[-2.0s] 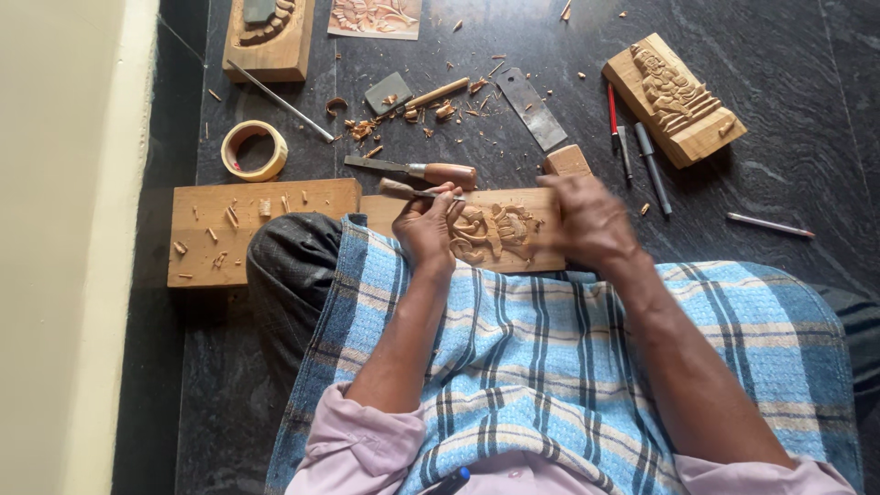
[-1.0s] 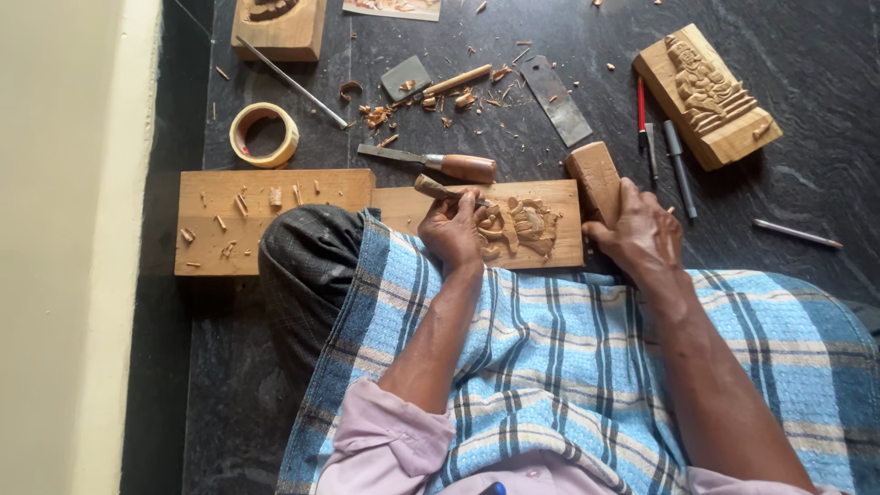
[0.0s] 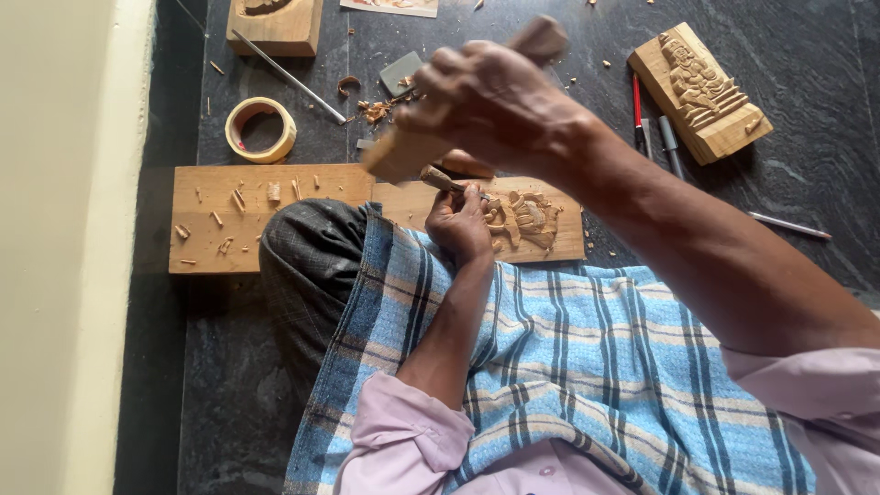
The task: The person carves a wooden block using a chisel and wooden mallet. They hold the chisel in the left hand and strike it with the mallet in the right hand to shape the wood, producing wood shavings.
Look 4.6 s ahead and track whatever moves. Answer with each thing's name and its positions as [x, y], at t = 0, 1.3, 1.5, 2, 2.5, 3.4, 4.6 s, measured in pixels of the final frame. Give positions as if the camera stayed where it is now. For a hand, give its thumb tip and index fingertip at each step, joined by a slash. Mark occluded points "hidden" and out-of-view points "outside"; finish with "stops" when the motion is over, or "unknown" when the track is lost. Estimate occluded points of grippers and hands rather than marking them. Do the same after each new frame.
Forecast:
wooden mallet: [461, 104] [451, 99] [447, 99] [436, 110] [424, 103] [433, 78] [453, 120]
right hand: [454, 123]/[415, 100] [431, 119]/[398, 104] [434, 111]/[399, 104] [438, 125]/[401, 112] [417, 115]/[385, 115] [433, 79]/[391, 64] [444, 139]/[407, 124]

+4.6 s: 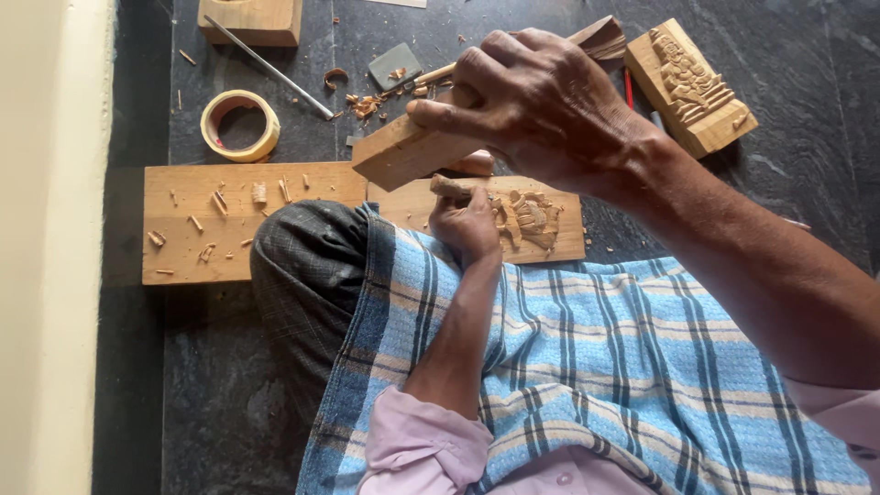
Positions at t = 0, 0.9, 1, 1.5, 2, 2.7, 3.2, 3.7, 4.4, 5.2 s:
wooden mallet: [467, 113] [481, 127] [475, 132] [488, 143] [512, 132] [510, 136] [499, 138] [518, 143] [529, 138] [590, 128]
small carving chisel with dark handle: [457, 191] [461, 197] [462, 195] [466, 199] [461, 196] [466, 196] [462, 197] [465, 198] [466, 196] [430, 120]
left hand: [477, 189]/[476, 183] [478, 191]/[480, 187] [478, 192]/[479, 187] [482, 191]/[480, 188] [477, 192]/[477, 187] [480, 192]/[479, 189] [480, 192]/[479, 186] [483, 193]/[479, 189] [485, 189]/[482, 189] [461, 129]/[450, 121]
right hand: [451, 134]/[414, 117] [463, 145]/[425, 137] [460, 142]/[420, 140] [473, 156]/[426, 152] [489, 138]/[455, 126] [490, 145]/[457, 130] [476, 147]/[437, 139] [501, 148]/[469, 130] [510, 148]/[470, 134] [588, 149]/[608, 93]

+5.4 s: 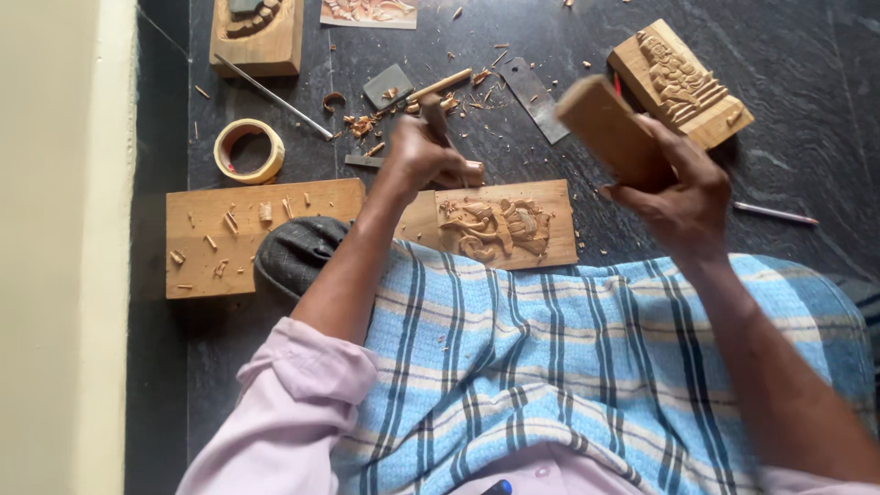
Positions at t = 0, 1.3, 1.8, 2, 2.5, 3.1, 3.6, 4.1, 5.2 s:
wooden mallet: [622, 138] [565, 71] [540, 95] [545, 72] [555, 82] [554, 85] [544, 106] [550, 106] [607, 140]
small carving chisel with dark handle: [439, 127] [481, 158] [486, 161] [485, 160] [489, 156] [481, 157] [483, 158] [484, 161] [441, 171]
left hand: [464, 165]/[453, 154] [490, 185]/[486, 180] [491, 189]/[489, 175] [490, 189]/[489, 177] [495, 181]/[495, 172] [491, 182]/[486, 176] [492, 182]/[488, 177] [492, 185]/[489, 178] [467, 181]/[463, 179]
right hand: [602, 187]/[637, 121] [554, 123]/[573, 50] [550, 124]/[547, 68] [548, 111]/[557, 48] [564, 120]/[571, 63] [555, 129]/[571, 64] [550, 127]/[545, 70] [560, 129]/[555, 72] [595, 190]/[621, 118]

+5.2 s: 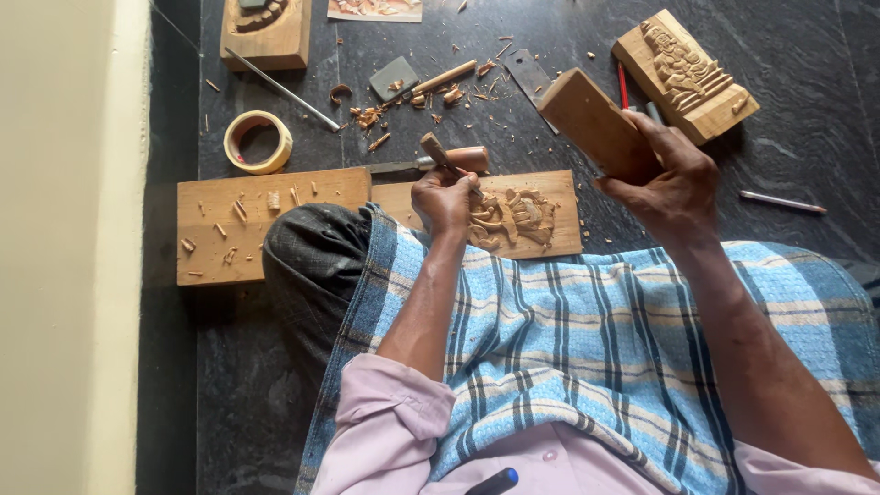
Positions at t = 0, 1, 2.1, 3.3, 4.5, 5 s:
wooden mallet: [608, 132] [457, 86] [460, 86] [495, 53] [488, 50] [496, 53]
right hand: [595, 180]/[622, 111] [448, 86]/[427, 77] [455, 87]/[427, 79] [507, 70]/[483, 28] [505, 71]/[476, 49] [514, 76]/[483, 52]

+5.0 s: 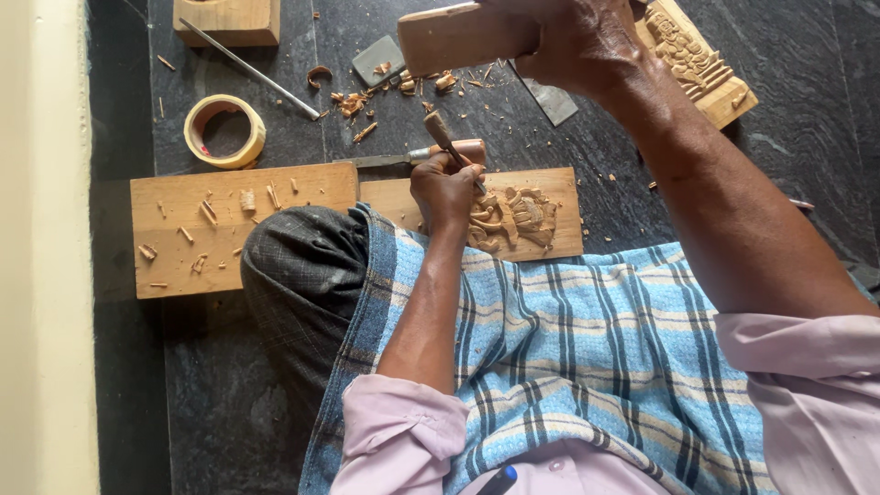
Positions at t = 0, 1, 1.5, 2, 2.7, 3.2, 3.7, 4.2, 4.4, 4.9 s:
wooden mallet: [499, 30] [497, 28] [496, 58] outside [516, 11] [462, 20] [443, 87] [457, 72] [468, 50] [452, 48]
small carving chisel with dark handle: [452, 148] [456, 144] [462, 146] [404, 146] [431, 161] [439, 158] [433, 167] [435, 163] [425, 167] [436, 162]
left hand: [474, 163]/[474, 162] [476, 164]/[477, 166] [480, 167]/[478, 165] [440, 149]/[434, 147] [461, 170]/[456, 167] [466, 171]/[459, 165] [463, 176]/[458, 169] [457, 173]/[455, 171] [455, 172]/[447, 167] [464, 171]/[459, 168]
right hand: [517, 57]/[485, 29] [526, 56]/[493, 20] [501, 68]/[461, 36] [545, 42]/outside [555, 49]/outside [497, 41]/outside [437, 84]/[403, 78] [459, 67]/[417, 56] [486, 50]/[443, 20] [479, 63]/[440, 14]

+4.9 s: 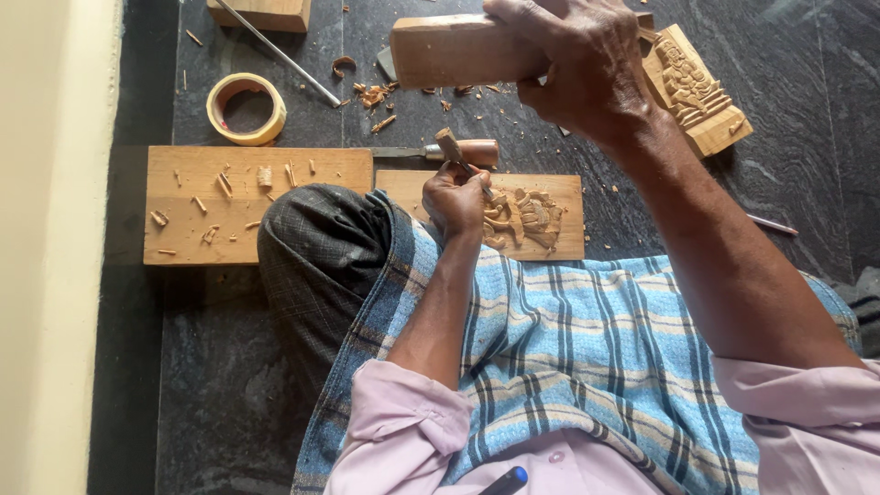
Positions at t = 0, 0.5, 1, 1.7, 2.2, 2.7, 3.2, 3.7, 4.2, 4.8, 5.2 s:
wooden mallet: [502, 48] [502, 71] [502, 74] [509, 45] [498, 65] [497, 63] [510, 78] [514, 80] [547, 30] [520, 45] [517, 46]
right hand: [522, 66]/[498, 15] [501, 70]/[479, 55] [505, 80]/[476, 58] [523, 49]/[499, 22] [497, 65]/[487, 54] [507, 70]/[483, 37] [516, 71]/[491, 47] [516, 78]/[497, 57] [565, 55]/[561, 17] [542, 63]/[531, 29] [538, 65]/[529, 31]

